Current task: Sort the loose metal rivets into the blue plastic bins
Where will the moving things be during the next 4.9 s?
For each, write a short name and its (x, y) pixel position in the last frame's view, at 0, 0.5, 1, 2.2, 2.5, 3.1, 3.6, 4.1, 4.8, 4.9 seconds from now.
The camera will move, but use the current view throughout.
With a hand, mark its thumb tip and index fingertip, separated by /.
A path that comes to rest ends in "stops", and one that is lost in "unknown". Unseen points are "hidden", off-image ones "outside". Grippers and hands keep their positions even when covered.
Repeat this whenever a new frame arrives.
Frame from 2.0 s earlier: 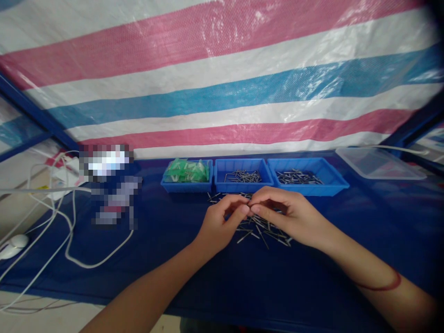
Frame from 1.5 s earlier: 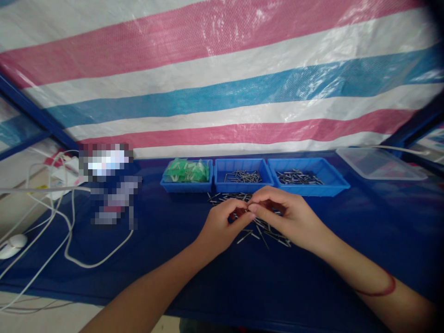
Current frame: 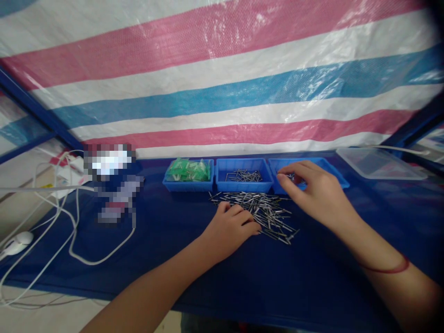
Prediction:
metal rivet: hidden hidden hidden (246, 199) (252, 196) (314, 170) hidden hidden hidden hidden
left hand: (258, 234)/(258, 230) (247, 207)/(253, 204) (245, 204)/(248, 201) (242, 201)/(245, 201) (241, 201)/(244, 200) (255, 220)/(254, 208) (258, 232)/(255, 227) (247, 207)/(247, 206) (248, 207)/(246, 203) (249, 207)/(249, 203)
right hand: (281, 178)/(278, 178) (256, 209)/(252, 207) (246, 215)/(244, 217) (248, 206)/(246, 206) (254, 201)/(253, 200) (298, 167)/(297, 170) (302, 166)/(300, 161) (261, 204)/(253, 198) (255, 199)/(251, 200) (253, 201)/(250, 200)

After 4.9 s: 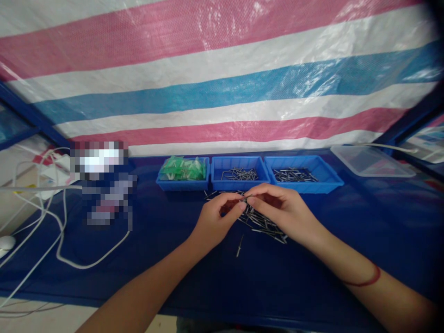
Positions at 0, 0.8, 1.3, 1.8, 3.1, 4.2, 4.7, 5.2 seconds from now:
metal rivet: (244, 198) (287, 164) hidden hidden hidden hidden hidden hidden
metal rivet: hidden hidden hidden hidden hidden (242, 200) (276, 169) hidden
left hand: (244, 207)/(244, 203) (251, 223)/(252, 216) (249, 224)/(246, 224) (237, 201)/(236, 193) (240, 219)/(241, 216) (243, 207)/(243, 204) (240, 219)/(239, 214) (234, 209)/(234, 210)
right hand: (249, 201)/(246, 200) (291, 166)/(291, 172) (260, 201)/(257, 203) (245, 211)/(241, 215) (303, 162)/(301, 159) (247, 201)/(245, 202) (285, 172)/(283, 179) (278, 182)/(274, 183)

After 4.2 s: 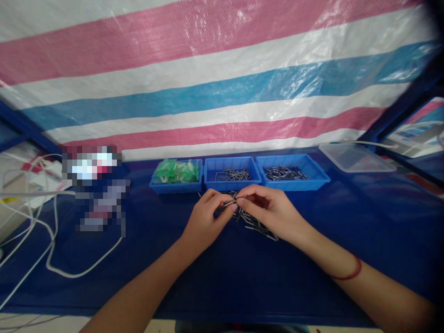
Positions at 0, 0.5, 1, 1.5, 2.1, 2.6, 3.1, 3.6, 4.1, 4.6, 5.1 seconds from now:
metal rivet: (233, 200) (266, 169) hidden hidden hidden hidden hidden hidden hidden hidden hidden
metal rivet: hidden hidden hidden (234, 203) (248, 182) hidden hidden hidden hidden hidden hidden
metal rivet: hidden hidden hidden hidden hidden hidden (230, 198) (236, 198) (232, 200) (268, 165) hidden
left hand: (234, 207)/(235, 204) (233, 219)/(232, 214) (227, 209)/(227, 211) (233, 207)/(232, 205) (230, 209)/(230, 202) (227, 213)/(227, 213) (223, 198)/(225, 203) (237, 209)/(236, 206) (233, 205)/(230, 205) (233, 218)/(232, 211) (229, 209)/(227, 211)
right hand: (238, 201)/(236, 202) (274, 172)/(273, 178) (267, 181)/(264, 183) (238, 201)/(238, 203) (257, 186)/(255, 192) (277, 169)/(276, 170) (240, 204)/(240, 203) (240, 199)/(238, 202) (242, 201)/(238, 202) (273, 172)/(273, 180) (263, 181)/(260, 182)

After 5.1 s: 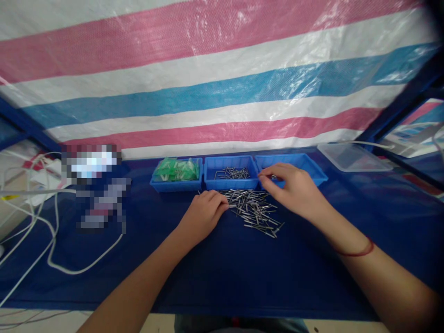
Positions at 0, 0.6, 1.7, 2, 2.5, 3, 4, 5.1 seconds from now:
metal rivet: hidden (232, 199) (276, 166) hidden hidden hidden hidden hidden
left hand: (228, 207)/(226, 209) (228, 199)/(227, 196) (222, 202)/(225, 200) (219, 210)/(219, 207) (227, 200)/(227, 202) (234, 205)/(234, 205) (224, 213)/(224, 211) (227, 198)/(226, 199)
right hand: (262, 179)/(258, 181) (235, 204)/(233, 207) (272, 167)/(271, 171) (284, 159)/(287, 153) (239, 201)/(236, 201) (237, 200)/(236, 200) (278, 167)/(279, 164) (235, 204)/(231, 209)

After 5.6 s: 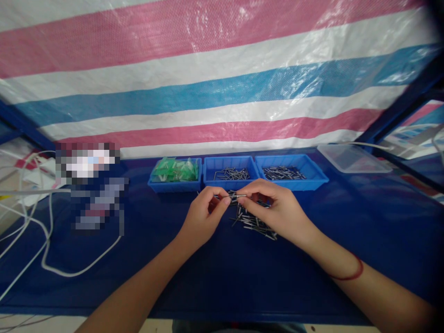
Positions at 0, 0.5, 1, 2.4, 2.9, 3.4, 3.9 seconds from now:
metal rivet: hidden hidden hidden (237, 198) (250, 192) hidden hidden
left hand: (228, 201)/(228, 201) (240, 228)/(236, 219) (229, 207)/(230, 210) (230, 203)/(230, 201) (236, 212)/(235, 206) (233, 219)/(234, 221) (228, 202)/(230, 198)
right hand: (241, 200)/(237, 200) (302, 156)/(301, 161) (264, 182)/(261, 181) (240, 202)/(239, 201) (252, 192)/(251, 198) (291, 162)/(291, 161) (239, 209)/(234, 213)

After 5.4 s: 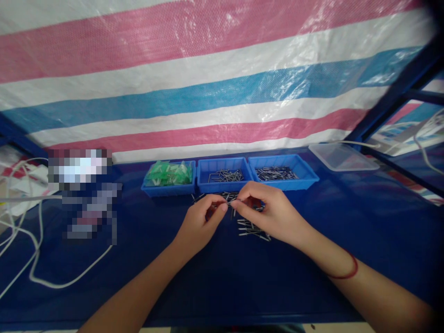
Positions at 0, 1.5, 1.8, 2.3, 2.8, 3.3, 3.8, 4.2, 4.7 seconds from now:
metal rivet: hidden (229, 201) (228, 202) (226, 204) (283, 158) hidden hidden hidden hidden
left hand: (225, 208)/(226, 206) (226, 208)/(226, 210) (229, 211)/(230, 205) (226, 208)/(226, 208) (235, 221)/(238, 214) (239, 230)/(241, 226) (233, 215)/(231, 217) (227, 208)/(227, 209) (229, 210)/(226, 210)
right hand: (236, 202)/(241, 209) (236, 201)/(235, 204) (233, 204)/(232, 205) (234, 205)/(231, 205) (289, 163)/(288, 165) (291, 159)/(294, 162) (251, 193)/(248, 198) (232, 205)/(231, 207) (233, 205)/(231, 205)

